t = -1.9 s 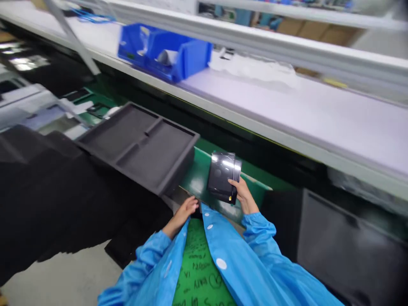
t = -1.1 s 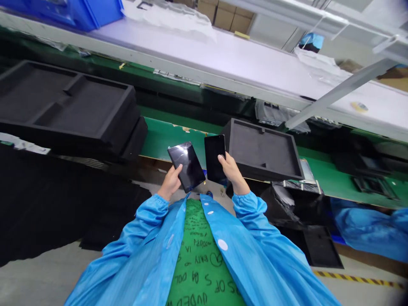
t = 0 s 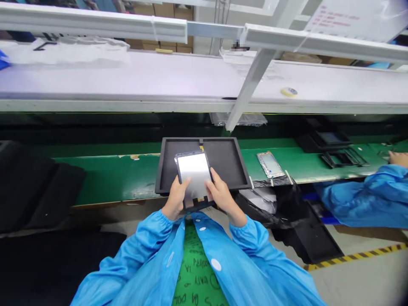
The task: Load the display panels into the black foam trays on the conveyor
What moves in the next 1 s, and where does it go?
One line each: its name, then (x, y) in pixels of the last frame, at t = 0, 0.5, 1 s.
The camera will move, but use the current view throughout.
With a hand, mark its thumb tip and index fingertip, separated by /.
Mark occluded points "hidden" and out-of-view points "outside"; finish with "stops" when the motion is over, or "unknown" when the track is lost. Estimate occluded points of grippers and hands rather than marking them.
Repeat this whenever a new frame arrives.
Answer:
black display panel with silver back: (194, 175) (223, 159) (222, 162)
left hand: (192, 176)/(188, 171) (222, 155)/(217, 154) (213, 161)/(207, 151)
right hand: (206, 180)/(208, 167) (250, 174)/(250, 168) (244, 175)/(241, 169)

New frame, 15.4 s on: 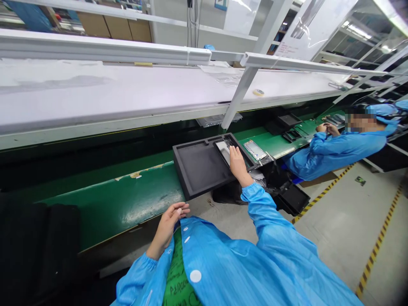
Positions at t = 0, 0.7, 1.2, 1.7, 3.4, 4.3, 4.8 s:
left hand: (182, 208)/(185, 204) (171, 221)/(174, 218) (168, 229)/(171, 224) (175, 240)/(175, 238) (257, 187)/(253, 190) (279, 194)/(272, 197) (273, 193)/(265, 195)
right hand: (233, 159)/(230, 147) (227, 160)/(223, 151) (222, 158)/(222, 151) (218, 180)/(215, 172) (254, 161)/(257, 153) unknown

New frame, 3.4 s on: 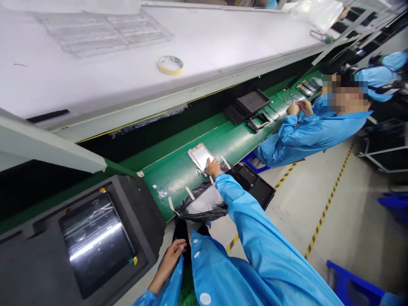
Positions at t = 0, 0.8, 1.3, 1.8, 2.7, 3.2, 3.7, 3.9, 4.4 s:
left hand: (185, 244)/(185, 241) (222, 241)/(215, 239) (212, 242)/(207, 238) (206, 228)/(202, 223) (216, 226)/(212, 225) (208, 174)/(203, 170) (207, 170)/(204, 167) (208, 170)/(205, 167) (202, 170)/(201, 169)

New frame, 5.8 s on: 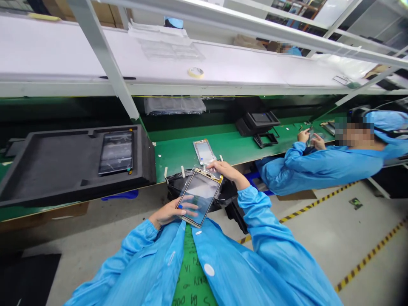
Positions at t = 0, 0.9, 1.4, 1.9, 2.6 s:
clear framed touchscreen glass: (199, 197) (181, 200) (165, 198) (175, 196) (229, 91)
clear protective film: (205, 174) (192, 203) (209, 184) (200, 181) hidden
left hand: (185, 214)/(192, 198) (179, 205)/(179, 205) (168, 202)/(166, 204) (177, 201)/(175, 203) (199, 187)/(197, 186)
right hand: (213, 165)/(211, 170) (195, 197)/(198, 200) (214, 178)/(214, 178) (203, 181)/(203, 181) (237, 97)/(239, 93)

